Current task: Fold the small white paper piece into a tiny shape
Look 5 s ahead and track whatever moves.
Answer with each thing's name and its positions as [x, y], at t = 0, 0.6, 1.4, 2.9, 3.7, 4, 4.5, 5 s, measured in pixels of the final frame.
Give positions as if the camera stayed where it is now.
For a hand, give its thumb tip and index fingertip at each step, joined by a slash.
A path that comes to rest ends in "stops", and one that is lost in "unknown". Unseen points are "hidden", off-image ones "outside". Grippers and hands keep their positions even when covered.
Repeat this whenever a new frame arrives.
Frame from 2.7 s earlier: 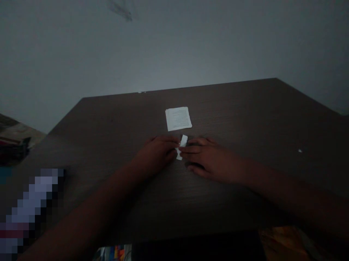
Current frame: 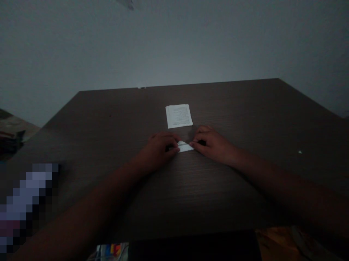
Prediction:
left hand: [177, 149]/[177, 152] [176, 149]/[181, 150] [179, 151]/[175, 154] [175, 150]/[183, 148] stops
right hand: [188, 144]/[194, 149] [193, 149]/[191, 151] [190, 146]/[195, 150] [188, 163]/[175, 158] [186, 165]/[174, 156] stops

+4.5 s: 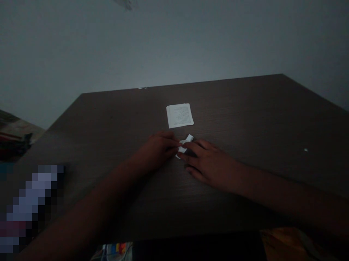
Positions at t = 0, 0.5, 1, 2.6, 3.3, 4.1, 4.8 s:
left hand: [178, 149]/[183, 150] [176, 151]/[184, 151] [175, 155]/[183, 149] [179, 154]/[182, 149] [177, 154]/[183, 148] stops
right hand: [186, 166]/[176, 156] [186, 167]/[176, 157] [187, 168]/[175, 156] [192, 158]/[184, 155] [188, 164]/[180, 158] [191, 158]/[185, 155] [195, 145]/[194, 145]

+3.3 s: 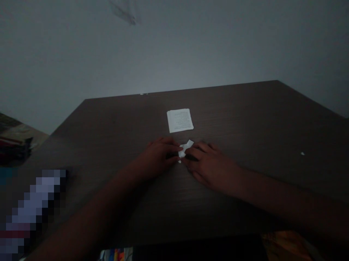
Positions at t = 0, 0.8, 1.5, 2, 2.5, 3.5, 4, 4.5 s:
left hand: [178, 158]/[184, 152] [177, 159]/[183, 152] [177, 160]/[183, 153] [178, 158]/[182, 152] [179, 158]/[184, 149] [179, 159]/[184, 150] [184, 162]/[186, 154] [184, 162]/[186, 154]
right hand: [189, 167]/[180, 162] [192, 162]/[186, 159] [196, 149]/[194, 149] [188, 162]/[184, 161] [189, 161]/[185, 158] [190, 156]/[189, 158] [189, 154]/[191, 153] [191, 146]/[189, 148]

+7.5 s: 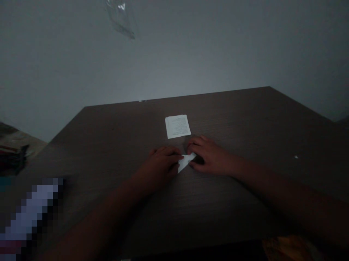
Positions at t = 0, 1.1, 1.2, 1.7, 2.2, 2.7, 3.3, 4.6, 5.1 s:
left hand: [175, 165]/[184, 161] [175, 163]/[179, 164] [174, 161]/[177, 163] [175, 159]/[176, 165] [174, 161]/[176, 165] [175, 163]/[178, 160] [177, 161]/[182, 158] [177, 162]/[182, 160] [172, 156]/[176, 158]
right hand: [191, 163]/[186, 157] [189, 161]/[190, 163] [189, 161]/[190, 164] [187, 160]/[188, 161] [190, 160]/[189, 159] [192, 157]/[190, 156] [186, 160]/[183, 163] [186, 164]/[184, 161] [190, 157]/[188, 158]

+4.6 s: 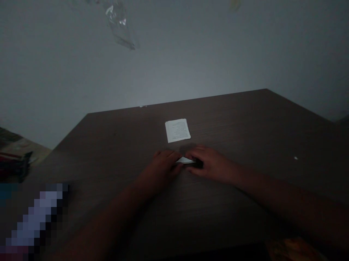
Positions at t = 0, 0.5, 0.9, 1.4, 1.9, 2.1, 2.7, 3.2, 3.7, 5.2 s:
left hand: [179, 165]/[183, 163] [173, 159]/[177, 162] [173, 159]/[172, 160] [174, 159]/[176, 159] [174, 158]/[178, 161] [174, 158]/[179, 160] [171, 158]/[176, 159] [172, 157]/[177, 159] [173, 158]/[176, 159] [176, 163]/[188, 158]
right hand: [187, 167]/[186, 164] [191, 160]/[189, 162] [190, 157]/[188, 160] [190, 157]/[188, 160] [190, 157]/[188, 159] [190, 157]/[188, 159] [195, 153]/[193, 154] [192, 154]/[190, 155] [191, 154]/[190, 160] [190, 157]/[190, 161]

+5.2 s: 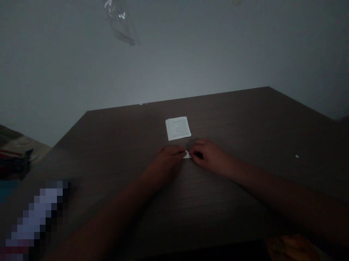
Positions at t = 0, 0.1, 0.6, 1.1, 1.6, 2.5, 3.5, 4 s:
left hand: [177, 161]/[189, 156] [179, 161]/[189, 155] [182, 162]/[189, 155] [181, 164]/[189, 156] [180, 165]/[189, 156] [175, 156]/[179, 157] [174, 157]/[179, 155] [175, 157]/[178, 160]
right hand: [190, 155]/[190, 159] [190, 155]/[191, 159] [193, 158]/[193, 161] [191, 156]/[192, 158] [195, 160]/[196, 164] [189, 157]/[190, 160] [190, 155]/[190, 158] [190, 157]/[188, 161]

